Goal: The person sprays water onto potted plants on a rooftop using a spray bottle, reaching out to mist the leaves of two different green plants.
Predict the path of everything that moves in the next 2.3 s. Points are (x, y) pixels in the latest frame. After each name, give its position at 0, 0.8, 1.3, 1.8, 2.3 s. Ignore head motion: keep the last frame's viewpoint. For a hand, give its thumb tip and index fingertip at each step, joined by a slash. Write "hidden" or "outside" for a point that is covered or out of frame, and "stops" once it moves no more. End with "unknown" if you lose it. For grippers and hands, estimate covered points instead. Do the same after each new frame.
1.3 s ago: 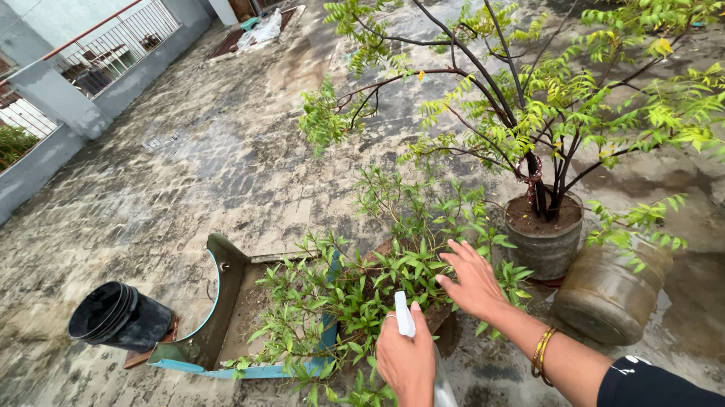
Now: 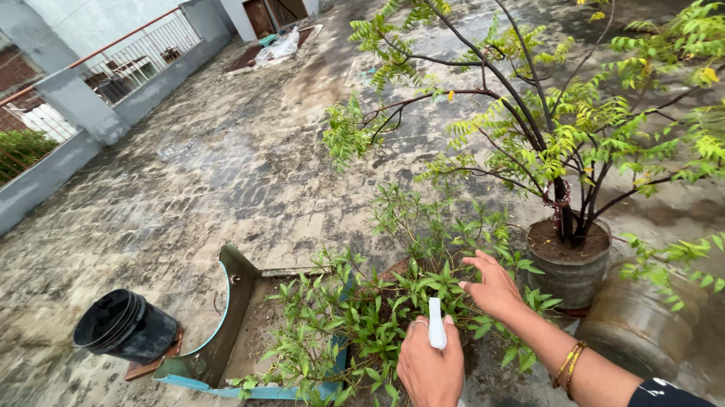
spray bottle with white nozzle: (436, 324) (485, 349) (503, 357) (496, 342) (481, 335)
left hand: (448, 318)/(436, 331) (494, 356)/(481, 358) (517, 364)/(498, 361) (510, 343)/(493, 346) (492, 333)/(477, 341)
right hand: (462, 284)/(464, 259) (544, 322)/(536, 294) (548, 335)/(546, 312) (544, 317)/(543, 287) (522, 298)/(534, 267)

